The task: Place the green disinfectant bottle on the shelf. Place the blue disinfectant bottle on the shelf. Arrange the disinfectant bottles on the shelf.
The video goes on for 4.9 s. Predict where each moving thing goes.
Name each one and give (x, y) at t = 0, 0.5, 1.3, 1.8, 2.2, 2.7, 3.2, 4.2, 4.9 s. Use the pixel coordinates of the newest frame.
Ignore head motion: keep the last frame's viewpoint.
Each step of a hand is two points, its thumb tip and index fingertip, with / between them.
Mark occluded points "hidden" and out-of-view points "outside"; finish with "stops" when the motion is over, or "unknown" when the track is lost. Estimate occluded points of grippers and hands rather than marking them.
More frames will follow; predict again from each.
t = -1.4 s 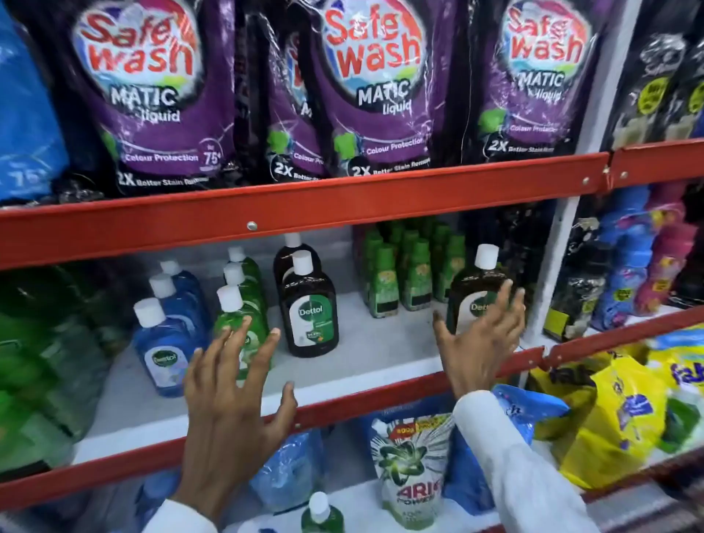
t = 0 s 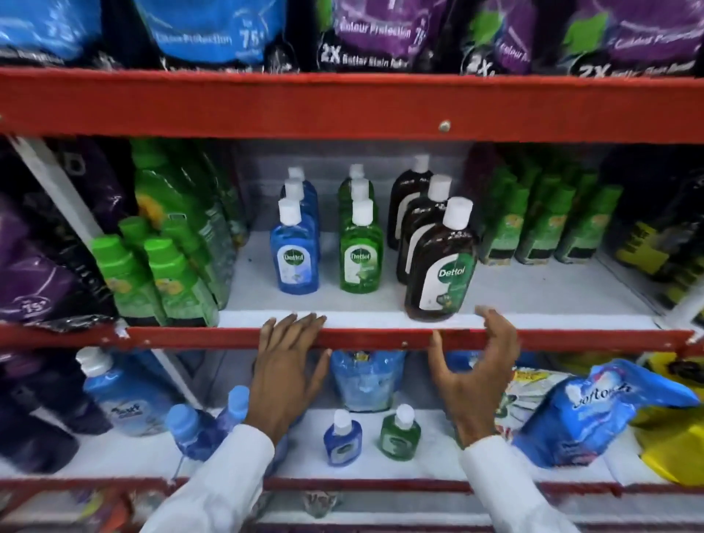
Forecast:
green Dettol bottle: (400, 435) (396, 436) (365, 279) stops
blue Dettol bottle: (343, 441) (343, 441) (343, 441) (343, 441) (343, 441) (331, 418) (284, 282) (294, 280) (287, 279)
left hand: (326, 352)/(322, 321) (317, 365)/(321, 319) (302, 375)/(306, 316) (299, 375)/(305, 315) (280, 385)/(288, 321) (269, 378)/(275, 318) (256, 359)/(261, 318) (281, 312)/(273, 300) (265, 303)/(250, 284)
right hand: (435, 334)/(478, 311) (393, 442)/(396, 420) (353, 267)/(369, 237) (360, 269)/(378, 212) (350, 433)/(348, 392) (331, 426)/(334, 392) (278, 271)/(287, 234) (307, 306)/(312, 292) (318, 313)/(327, 299)

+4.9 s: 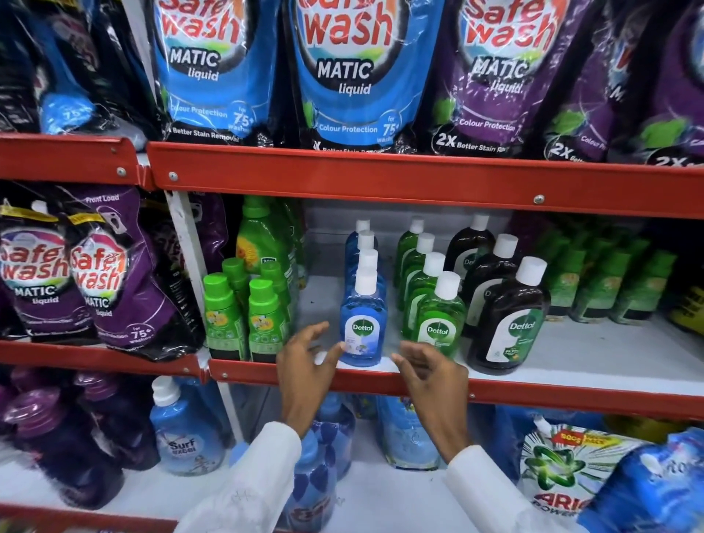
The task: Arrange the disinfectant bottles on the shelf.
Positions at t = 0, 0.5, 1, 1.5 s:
left hand: (343, 344)/(328, 325) (420, 352)/(412, 331) (416, 350)/(411, 338) (422, 366)/(432, 360)
right hand: (394, 357)/(401, 344) (452, 350)/(454, 335) (451, 350)/(453, 334) (514, 354)/(519, 354)

